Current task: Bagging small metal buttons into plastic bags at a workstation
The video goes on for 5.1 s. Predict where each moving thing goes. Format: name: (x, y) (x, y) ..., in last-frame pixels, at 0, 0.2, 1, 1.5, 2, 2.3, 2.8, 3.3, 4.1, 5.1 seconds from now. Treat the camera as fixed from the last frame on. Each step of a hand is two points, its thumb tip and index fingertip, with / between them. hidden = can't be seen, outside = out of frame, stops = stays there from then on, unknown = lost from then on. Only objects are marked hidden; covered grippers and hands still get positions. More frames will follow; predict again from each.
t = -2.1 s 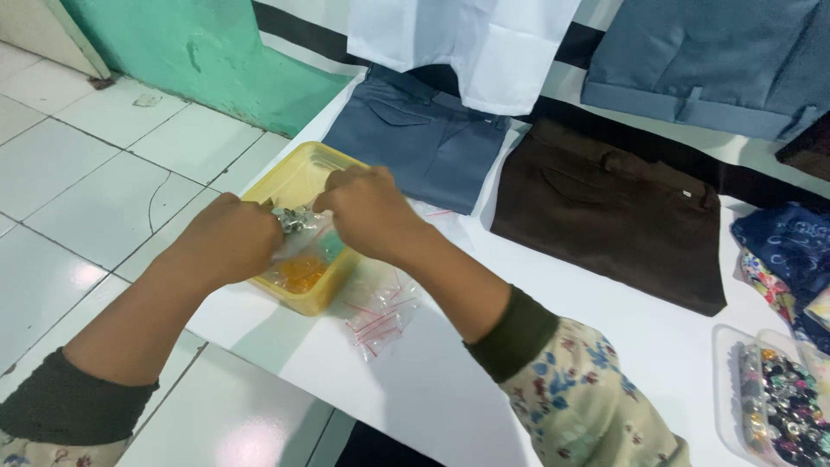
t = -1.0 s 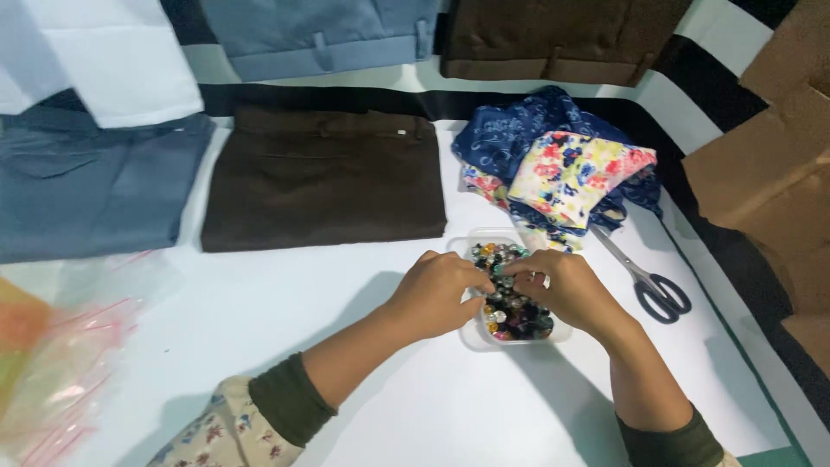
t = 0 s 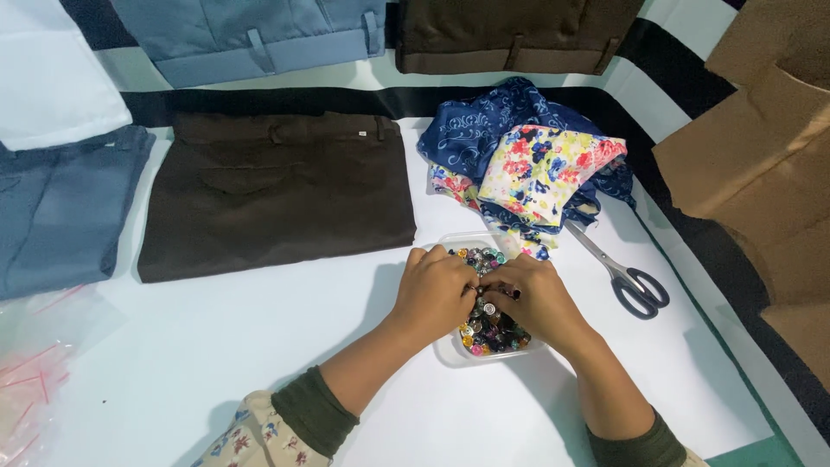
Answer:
small silver button: hidden hidden (477, 277) (474, 276) (473, 281) (430, 278) (330, 288) (315, 283) hidden (312, 284)
small silver button: hidden hidden hidden hidden hidden (477, 268) (351, 295) (327, 281) hidden (321, 286)
left hand: (469, 292)/(472, 289) (468, 285)/(470, 281) (470, 277)/(471, 284) (463, 277)/(469, 280) (469, 284)/(471, 285) (425, 285)/(426, 288) (323, 287)/(325, 297) (304, 282)/(307, 287) (368, 279)/(369, 265) (452, 300)/(449, 298)
right hand: (486, 298)/(480, 284) (489, 296)/(484, 278) (492, 278)/(484, 263) (491, 282)/(484, 275) (482, 286)/(479, 281) (476, 266)/(476, 261) (363, 298)/(362, 301) (337, 283)/(339, 282) (428, 276)/(421, 263) (481, 321)/(478, 308)

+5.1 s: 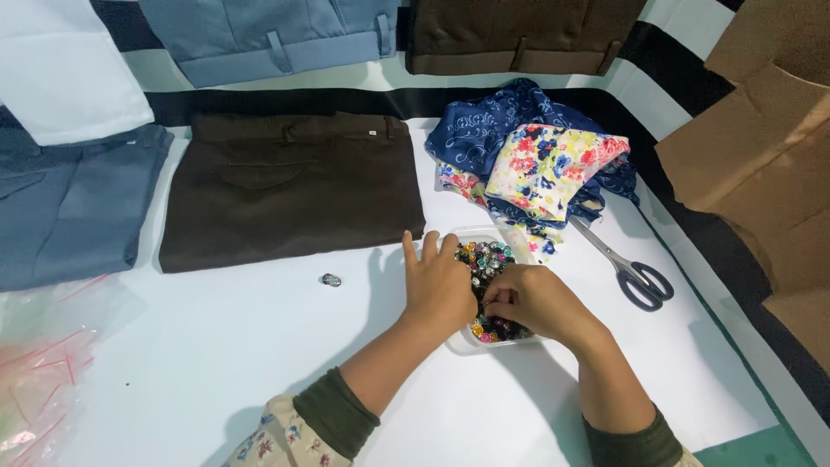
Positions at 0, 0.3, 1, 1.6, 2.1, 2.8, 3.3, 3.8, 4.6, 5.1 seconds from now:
small silver button: hidden hidden (451, 255) (431, 249) (331, 283) stops
left hand: (462, 295)/(460, 293) (462, 285)/(463, 289) (476, 263)/(476, 257) (434, 257)/(434, 247) (319, 290)/(321, 287) (316, 290)/(312, 281) (417, 307)/(424, 297) (465, 283)/(464, 287) (464, 296)/(465, 296) (470, 286)/(469, 288)
right hand: (491, 315)/(487, 303) (490, 300)/(484, 290) (488, 268)/(485, 259) (432, 257)/(436, 247) (342, 285)/(340, 279) (343, 295)/(335, 285) (482, 261)/(473, 248) (520, 296)/(516, 287) (500, 303)/(497, 292) (494, 297)/(491, 289)

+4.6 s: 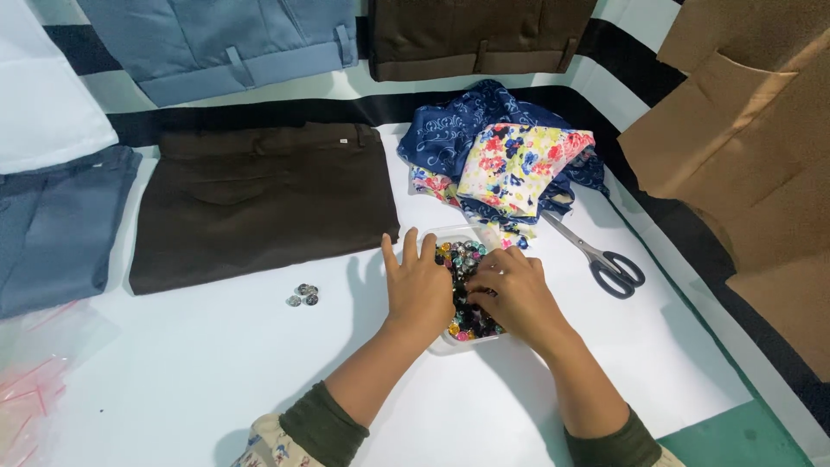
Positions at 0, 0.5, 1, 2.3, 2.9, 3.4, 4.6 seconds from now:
small silver button: hidden hidden (428, 273) (297, 305) (293, 309) hidden (292, 306)
left hand: (439, 295)/(441, 296) (445, 285)/(445, 287) (424, 283)/(420, 282) (287, 317)/(287, 316) (283, 311)/(288, 303) (357, 308)/(365, 295) (471, 289)/(467, 282)
right hand: (475, 299)/(472, 289) (469, 294)/(466, 286) (475, 275)/(470, 268) (320, 309)/(324, 307) (326, 309)/(326, 305) (395, 301)/(390, 289) (487, 290)/(482, 275)

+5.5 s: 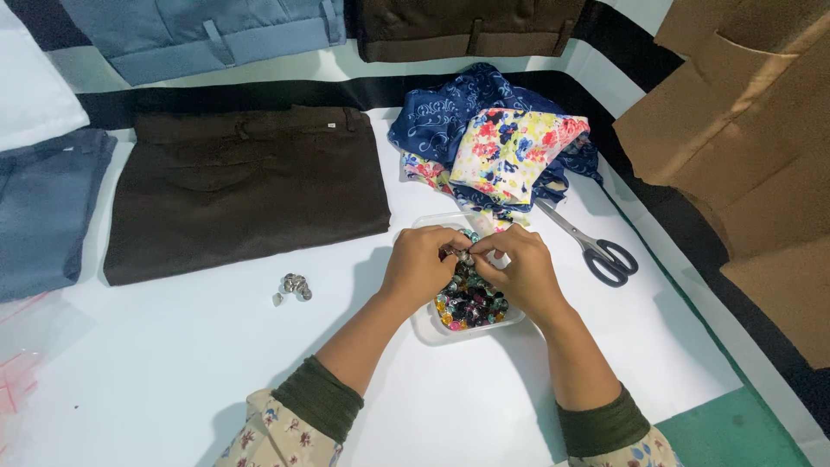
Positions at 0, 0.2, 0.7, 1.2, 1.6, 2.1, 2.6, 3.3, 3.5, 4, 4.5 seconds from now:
small silver button: (460, 256) (462, 256) (459, 256) (456, 256) (383, 282) (289, 315) (286, 314) (286, 314) (286, 314) hidden hidden
left hand: (455, 253)/(469, 242) (446, 253)/(465, 241) (443, 253)/(462, 243) (443, 256)/(461, 244) (330, 296)/(340, 281) (284, 320)/(283, 283) (276, 309)/(279, 284) (278, 299)/(285, 271) (280, 295)/(288, 267) (173, 297)/(169, 274) outside
right hand: (474, 259)/(475, 252) (477, 258)/(473, 250) (471, 274)/(470, 266) (468, 261)/(466, 252) (459, 242)/(453, 239) (307, 312)/(302, 310) (329, 294)/(321, 289) (331, 292)/(315, 284) (333, 289)/(312, 280) (253, 321)/(221, 320) (40, 434)/(4, 426)

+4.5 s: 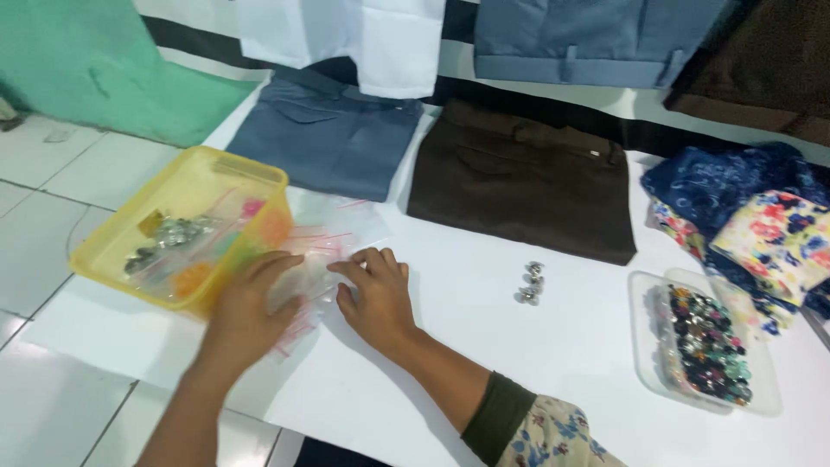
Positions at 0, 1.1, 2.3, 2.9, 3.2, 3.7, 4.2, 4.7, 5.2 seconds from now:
small clear zip bag: (315, 275) (369, 263) (498, 249) (515, 277) (519, 282) (505, 276) (488, 257) (494, 254) (500, 258)
left hand: (297, 301)/(303, 260) (356, 248)/(363, 245) (489, 247)/(492, 248) (517, 264)/(528, 266) (524, 296)/(528, 250) (519, 298)/(520, 256) (515, 275)/(505, 246) (517, 268)/(505, 239) (526, 278)/(514, 247)
right hand: (345, 288)/(334, 272) (381, 267)/(379, 260) (521, 257)/(512, 252) (511, 278)/(515, 277) (515, 284)/(522, 271) (520, 283)/(521, 266) (528, 298)/(523, 283) (529, 266)/(528, 257) (535, 251)/(537, 246)

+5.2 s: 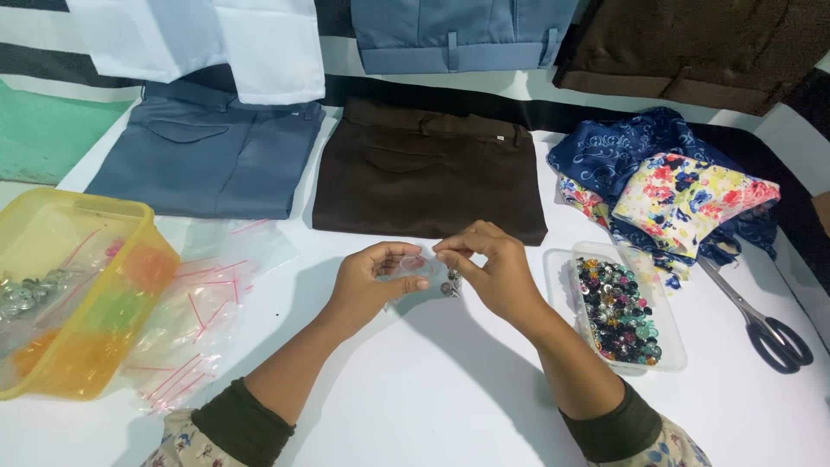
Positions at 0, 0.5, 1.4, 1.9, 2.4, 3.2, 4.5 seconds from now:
right hand: (437, 255)/(439, 249) (452, 290)/(451, 281) (428, 259)/(427, 253) (463, 286)/(464, 288) (465, 287)/(463, 291) (459, 266)/(459, 263) (437, 254)/(437, 248)

